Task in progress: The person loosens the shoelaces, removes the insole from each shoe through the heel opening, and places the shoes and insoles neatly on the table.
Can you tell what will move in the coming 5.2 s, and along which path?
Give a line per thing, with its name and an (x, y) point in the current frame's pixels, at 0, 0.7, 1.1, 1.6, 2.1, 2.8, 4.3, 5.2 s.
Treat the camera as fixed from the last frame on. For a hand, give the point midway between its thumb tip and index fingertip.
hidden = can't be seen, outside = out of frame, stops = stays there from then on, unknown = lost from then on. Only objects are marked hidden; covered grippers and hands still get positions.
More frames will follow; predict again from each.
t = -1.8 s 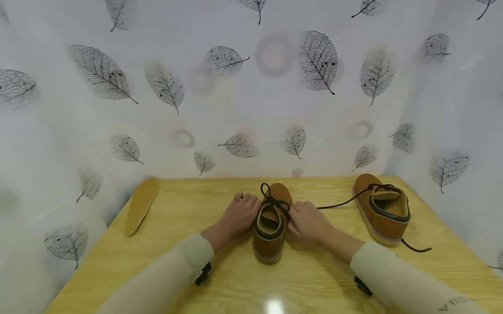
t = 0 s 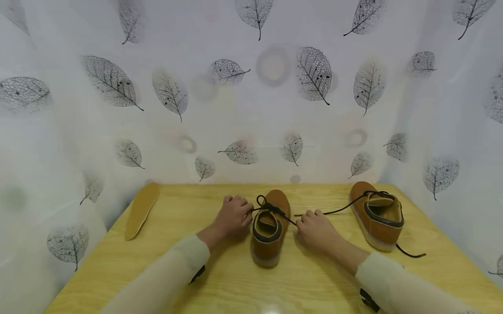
left hand: (251, 211) (245, 212) (251, 211) (256, 212) (251, 212) (252, 212) (245, 213) (247, 221)
right hand: (302, 231) (305, 228) (284, 217) (281, 216) (284, 216) (287, 217) (292, 220) (295, 228)

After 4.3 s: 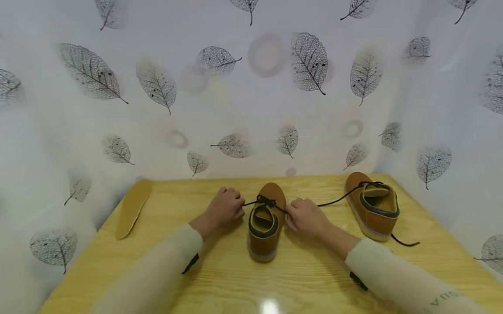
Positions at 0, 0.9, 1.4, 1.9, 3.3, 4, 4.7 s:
right hand: (289, 215) (291, 223) (291, 223) (295, 226) (300, 230) (301, 231) (302, 234)

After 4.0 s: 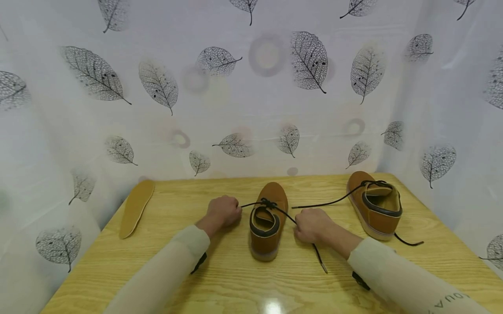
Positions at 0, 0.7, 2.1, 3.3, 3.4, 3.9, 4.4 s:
left hand: (234, 211) (236, 212) (262, 205) (253, 208) (249, 210) (252, 214) (246, 218)
right hand: (302, 230) (303, 233) (281, 211) (286, 213) (288, 214) (292, 215) (303, 216)

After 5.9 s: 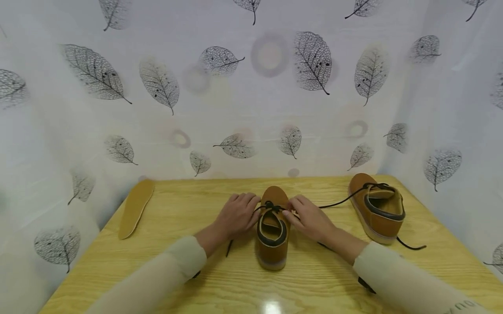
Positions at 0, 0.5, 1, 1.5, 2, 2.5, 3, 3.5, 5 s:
left hand: (260, 206) (269, 207) (269, 208) (266, 210) (265, 211) (264, 212) (263, 212) (262, 211) (239, 220)
right hand: (284, 212) (274, 211) (274, 212) (274, 213) (278, 213) (279, 213) (280, 215) (290, 215) (303, 219)

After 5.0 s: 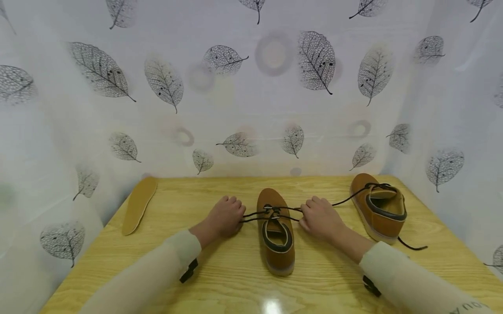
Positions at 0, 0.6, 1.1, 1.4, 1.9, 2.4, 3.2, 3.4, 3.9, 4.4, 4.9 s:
left hand: (241, 218) (209, 216) (184, 215) (178, 210) (204, 209) (227, 211) (270, 214) (265, 214) (265, 219) (275, 227) (272, 208)
right hand: (305, 218) (333, 219) (344, 214) (337, 218) (315, 217) (294, 218) (279, 218) (285, 217) (293, 217) (290, 217) (285, 211)

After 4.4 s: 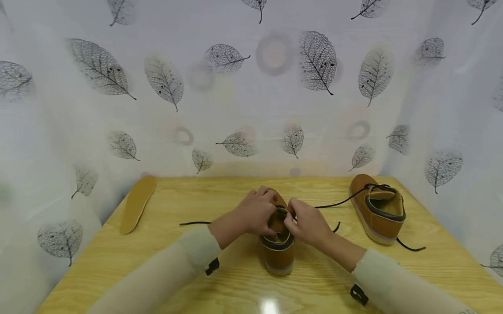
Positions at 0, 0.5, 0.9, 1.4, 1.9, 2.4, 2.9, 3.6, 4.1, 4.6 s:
left hand: (275, 227) (273, 208) (268, 206) (268, 208) (273, 223) (282, 233) (285, 230) (288, 232) (286, 231) (284, 229)
right hand: (290, 217) (285, 211) (281, 215) (281, 216) (283, 213) (282, 212) (285, 214) (294, 239) (294, 226) (294, 225)

